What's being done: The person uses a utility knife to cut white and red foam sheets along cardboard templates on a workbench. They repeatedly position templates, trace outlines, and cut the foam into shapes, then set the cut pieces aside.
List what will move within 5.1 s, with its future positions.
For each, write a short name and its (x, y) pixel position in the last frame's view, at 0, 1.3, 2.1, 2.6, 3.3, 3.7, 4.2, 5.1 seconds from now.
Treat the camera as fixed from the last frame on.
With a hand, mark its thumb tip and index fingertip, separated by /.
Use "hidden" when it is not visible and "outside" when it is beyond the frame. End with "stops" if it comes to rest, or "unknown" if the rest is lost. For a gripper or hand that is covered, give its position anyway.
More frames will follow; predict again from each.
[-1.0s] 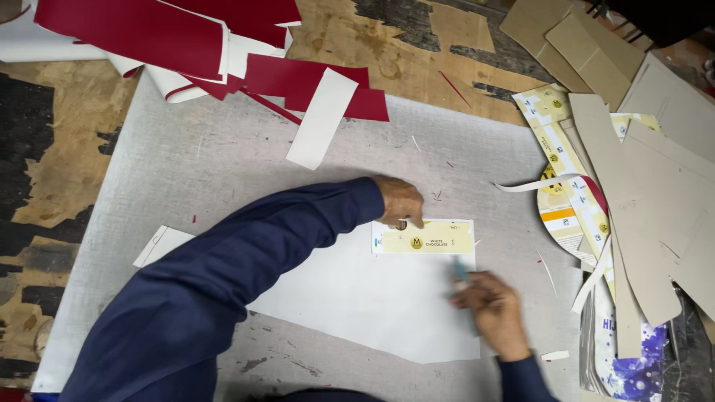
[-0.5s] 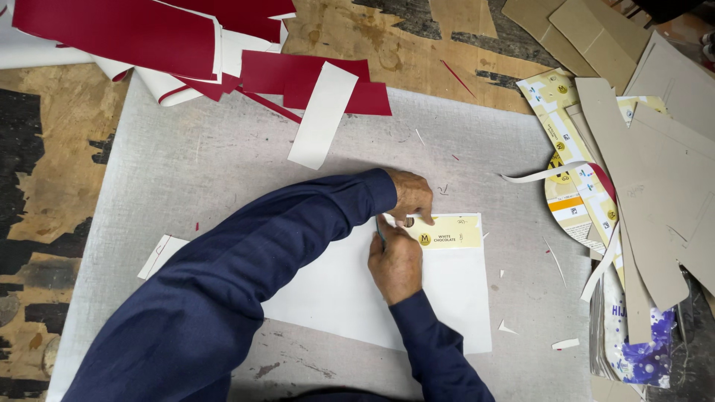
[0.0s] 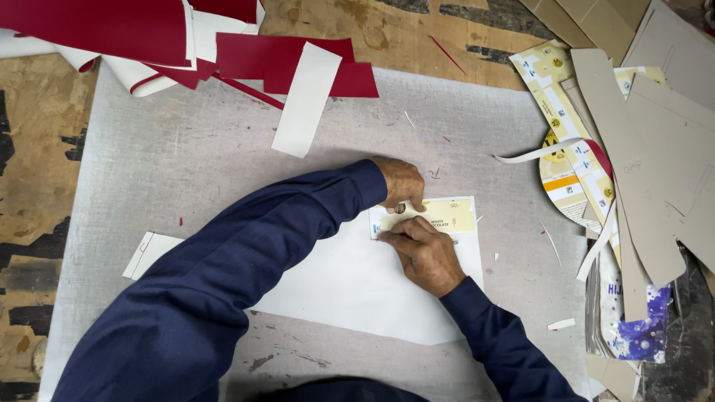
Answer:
teal utility knife: (391, 236) (479, 201) (476, 292) (478, 287) (442, 293) (386, 256) (402, 285) (492, 238)
rectangular chocolate-box cardboard template: (426, 217) (413, 236) (426, 259) (429, 256) (434, 259) (439, 256) (434, 258) (459, 259)
large white foam sheet: (330, 274) (330, 274) (339, 267) (331, 278) (336, 288) stops
white foam strip: hidden (436, 222) (527, 181) stops
left hand: (392, 209)/(422, 213) (362, 261)/(379, 252) (385, 283)/(388, 257) (387, 279)/(389, 257) (403, 258)/(424, 252) (392, 246)/(432, 248) (396, 247)/(434, 251) (405, 281)/(417, 269)
right hand: (399, 245)/(384, 235) (462, 213)/(472, 211) (471, 277)/(475, 266) (475, 273)/(478, 263) (445, 304)/(445, 284) (382, 257)/(389, 237) (408, 296)/(395, 282) (474, 250)/(475, 229)

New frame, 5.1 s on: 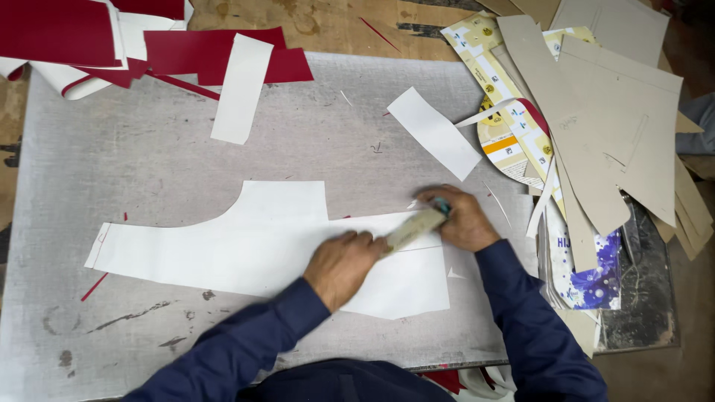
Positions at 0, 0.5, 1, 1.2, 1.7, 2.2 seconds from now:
teal utility knife: (440, 205) (480, 185) (427, 317) (426, 315) (414, 314) (419, 318)
rectangular chocolate-box cardboard template: (411, 230) (391, 295) (392, 279) (391, 279) (374, 286) (380, 290)
large white foam sheet: (285, 246) (269, 242) (286, 246) (281, 250) (260, 270) (251, 273)
white foam strip: (378, 226) (434, 140) stops
left hand: (361, 257)/(373, 244) (359, 309)/(361, 272) (296, 265)/(252, 215) (230, 251)/(172, 218) (180, 275)/(166, 240) (327, 317)/(331, 290)
right hand: (424, 219)/(424, 200) (462, 182)/(472, 169) (412, 309)/(428, 285) (410, 307)/(429, 285) (408, 307)/(419, 290) (411, 310)/(422, 292)

